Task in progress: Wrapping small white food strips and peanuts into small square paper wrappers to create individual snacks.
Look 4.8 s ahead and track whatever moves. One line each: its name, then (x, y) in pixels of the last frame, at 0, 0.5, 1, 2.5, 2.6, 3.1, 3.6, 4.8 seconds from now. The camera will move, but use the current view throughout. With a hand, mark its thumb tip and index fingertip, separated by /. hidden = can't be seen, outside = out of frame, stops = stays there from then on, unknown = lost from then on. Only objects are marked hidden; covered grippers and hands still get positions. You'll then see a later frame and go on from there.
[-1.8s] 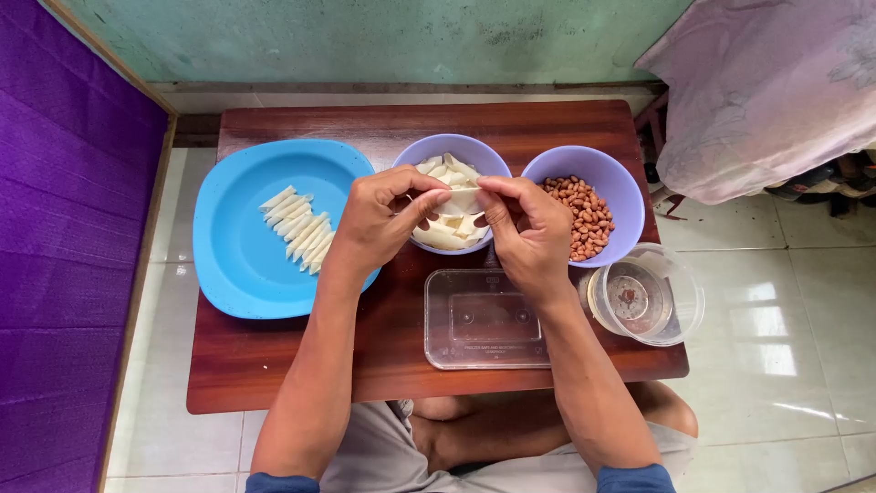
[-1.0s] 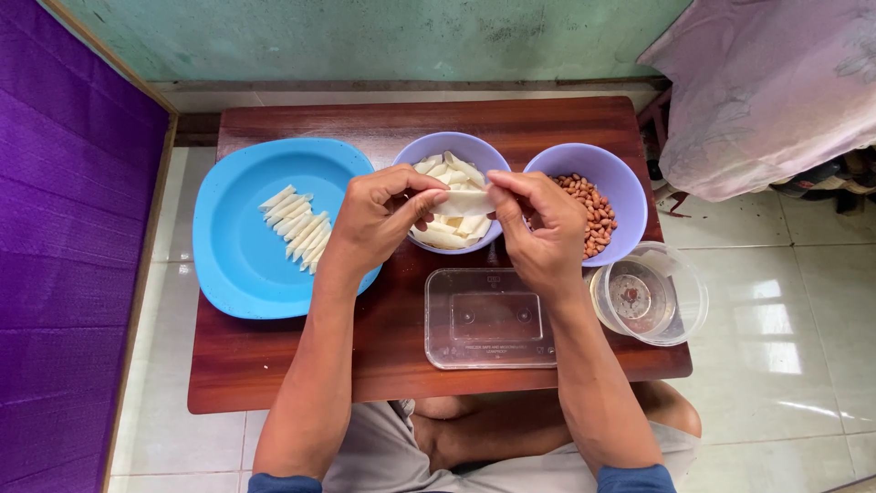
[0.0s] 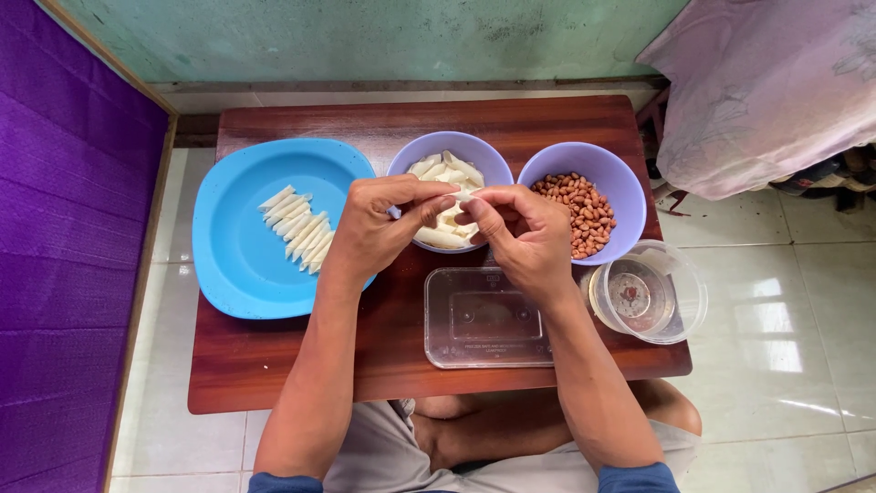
small white wrapper: (463, 197) (458, 198) (459, 203) (490, 314) (490, 314) (492, 295) (498, 305) (498, 305)
left hand: (450, 201)/(459, 193) (456, 218)/(450, 163) (456, 212)/(458, 203) (462, 286)/(467, 283) (464, 305)/(472, 293) (481, 314)/(482, 300) (519, 288)/(527, 277) (522, 242)/(526, 235)
right hand: (470, 200)/(468, 198) (476, 198)/(487, 189) (470, 205)/(475, 191) (503, 278)/(497, 272) (513, 293)/(510, 289) (511, 300)/(496, 286) (577, 259)/(567, 249) (556, 203)/(547, 187)

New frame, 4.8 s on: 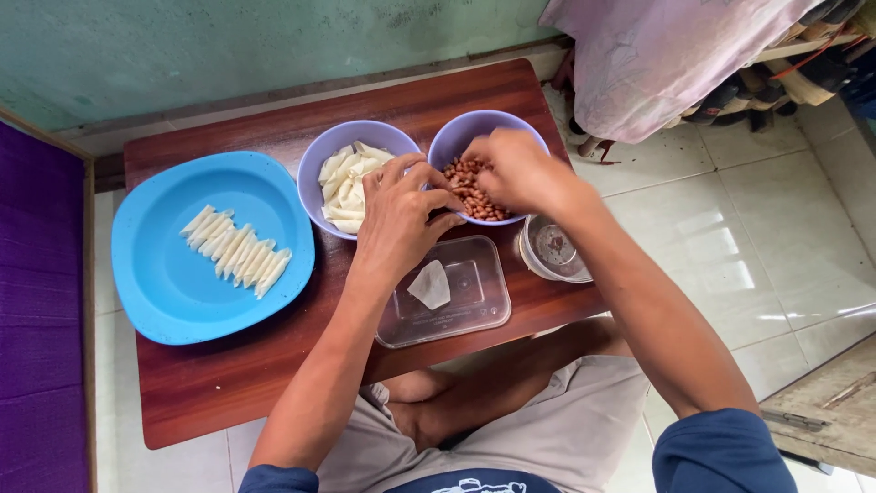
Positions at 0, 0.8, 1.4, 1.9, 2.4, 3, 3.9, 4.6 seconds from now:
left hand: (457, 222)/(458, 214) (458, 223)/(461, 214) (458, 224)/(460, 215) (459, 224)/(459, 211) (432, 304)/(431, 291) (437, 305)/(437, 305) stops
right hand: (484, 177)/(474, 164) (504, 181)/(501, 178) (507, 179)/(502, 178) (498, 172)/(494, 172) (456, 289)/(447, 290) (447, 296)/(442, 297) stops

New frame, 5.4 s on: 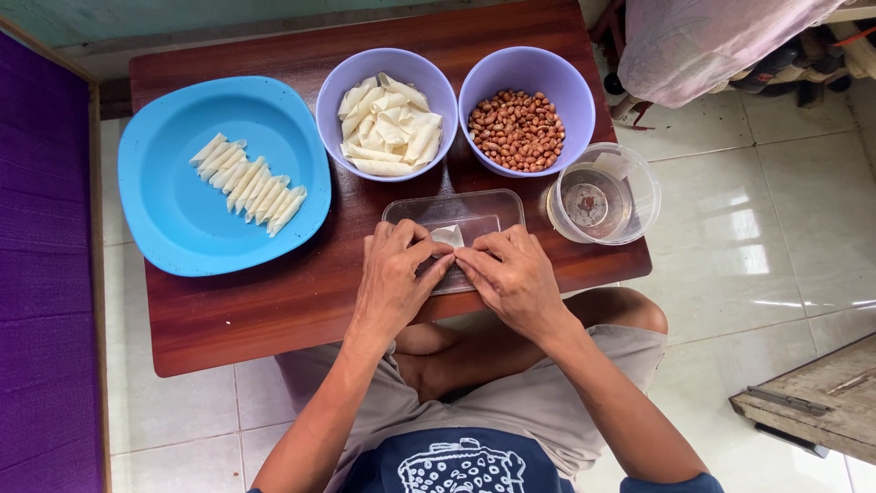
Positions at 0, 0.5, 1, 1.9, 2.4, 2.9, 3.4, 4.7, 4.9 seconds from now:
left hand: (451, 256)/(449, 257) (451, 256)/(450, 257) (452, 253)/(450, 254) (450, 251)/(449, 241) (450, 248)/(446, 250) (448, 246)/(445, 240) (453, 248)/(447, 220) (467, 263)/(462, 242) (469, 263)/(462, 250)
right hand: (461, 258)/(455, 251) (460, 254)/(456, 250) (459, 250)/(459, 249) (461, 249)/(457, 246) (461, 250)/(457, 250) (459, 247)/(448, 236) (456, 240)/(448, 237) (468, 259)/(438, 274) (470, 253)/(445, 275)

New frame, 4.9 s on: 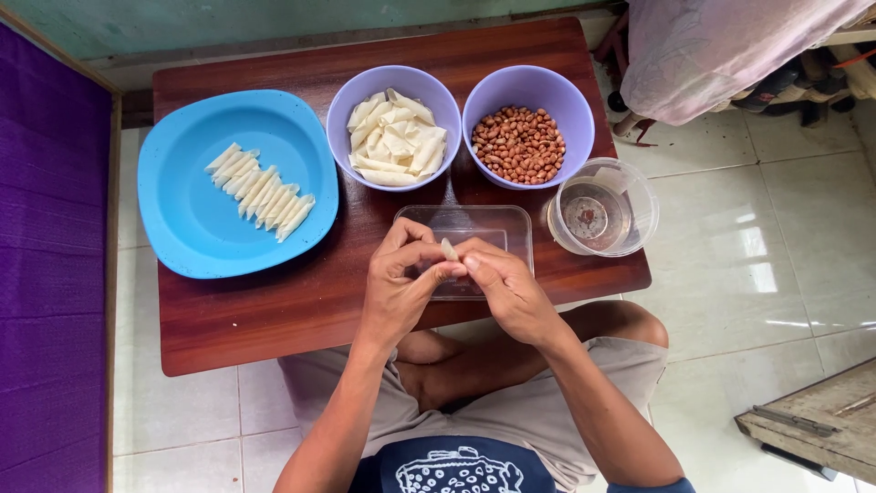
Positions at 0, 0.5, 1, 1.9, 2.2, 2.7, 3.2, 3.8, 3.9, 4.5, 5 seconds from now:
small white wrapper: (449, 252) (443, 254) (442, 273) (451, 262) (444, 258) (457, 263) (452, 265) (459, 269) stops
left hand: (466, 267)/(460, 255) (467, 270)/(452, 260) (472, 302)/(455, 236) (470, 275)/(469, 259) (466, 264)/(466, 256) (445, 262)/(445, 256) (444, 270)/(442, 249) (457, 276)/(460, 263) (452, 275)/(458, 267) (444, 272)/(449, 268) (455, 281)/(456, 263)
right hand: (467, 257)/(443, 278) (469, 265)/(451, 252) (465, 277)/(440, 278) (469, 269)/(458, 265) (463, 266)/(457, 252) (470, 273)/(466, 260) (468, 271)/(459, 264) (467, 274)/(458, 275) (467, 275)/(456, 274) (468, 272)/(460, 271) (462, 275)/(454, 275)

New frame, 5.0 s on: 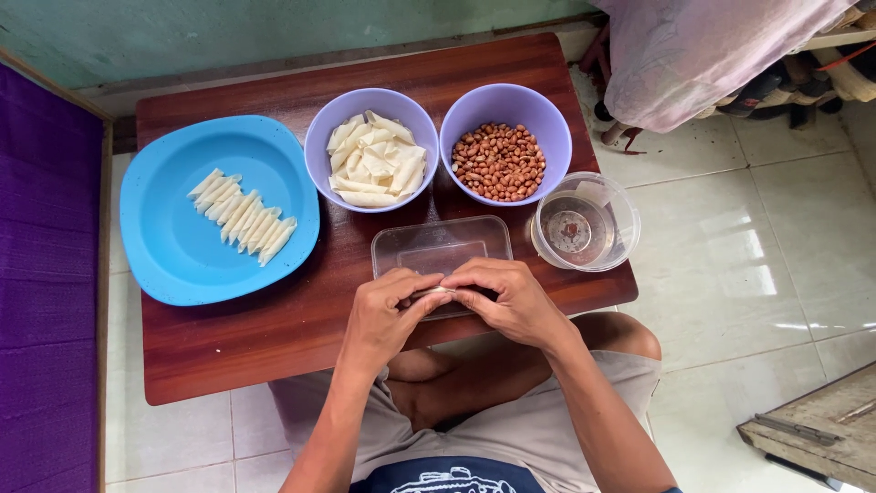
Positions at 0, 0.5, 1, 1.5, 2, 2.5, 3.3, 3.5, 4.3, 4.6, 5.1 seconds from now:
small white wrapper: (442, 289) (445, 286) (443, 284) (419, 294) (166, 202) (184, 198) stops
left hand: (444, 298)/(445, 280) (440, 292)/(444, 287) (430, 288)/(437, 286) (336, 303)/(337, 299) (108, 219)/(106, 198) (145, 209)/(144, 177) (104, 216)/(96, 185) (249, 295)/(240, 272) (403, 308)/(372, 264) stops
right hand: (450, 292)/(443, 292) (453, 289)/(445, 290) (454, 287)/(448, 287) (434, 299)/(426, 294) (176, 199)/(171, 195) (194, 185)/(190, 187) (175, 233)/(125, 223) (383, 289)/(361, 269) (408, 301)/(405, 291) (406, 301)/(403, 291) (406, 289)/(407, 284)

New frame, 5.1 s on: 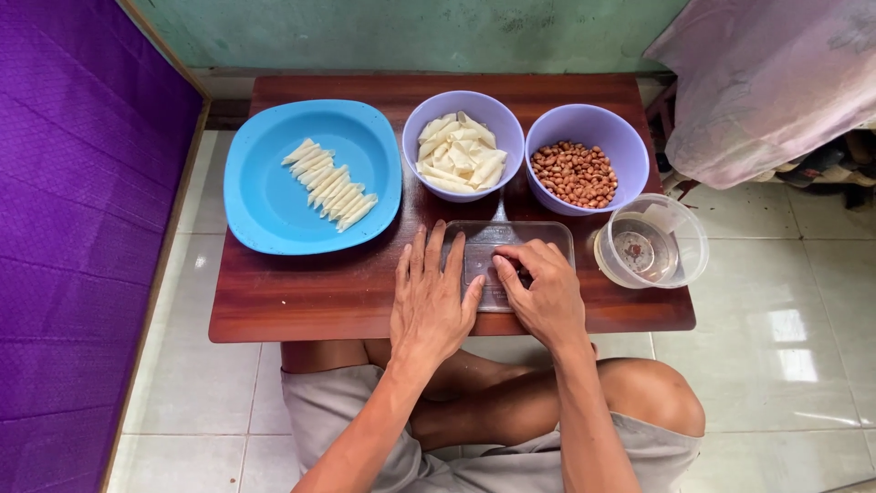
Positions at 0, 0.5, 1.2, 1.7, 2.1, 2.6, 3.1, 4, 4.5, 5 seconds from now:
left hand: (481, 278)/(460, 237) (480, 278)/(458, 237) (480, 274)/(461, 233) (480, 275)/(460, 236) (479, 279)/(461, 227) (524, 185)/(531, 167) (526, 177)/(533, 164) stops
right hand: (495, 257)/(494, 254) (494, 258)/(494, 255) (494, 256)/(494, 253) (496, 253)/(495, 250) (503, 258)/(499, 255) (564, 177)/(558, 144) (575, 158)/(567, 146) (574, 157)/(567, 157) (600, 148)/(589, 145) (599, 170)/(584, 167)

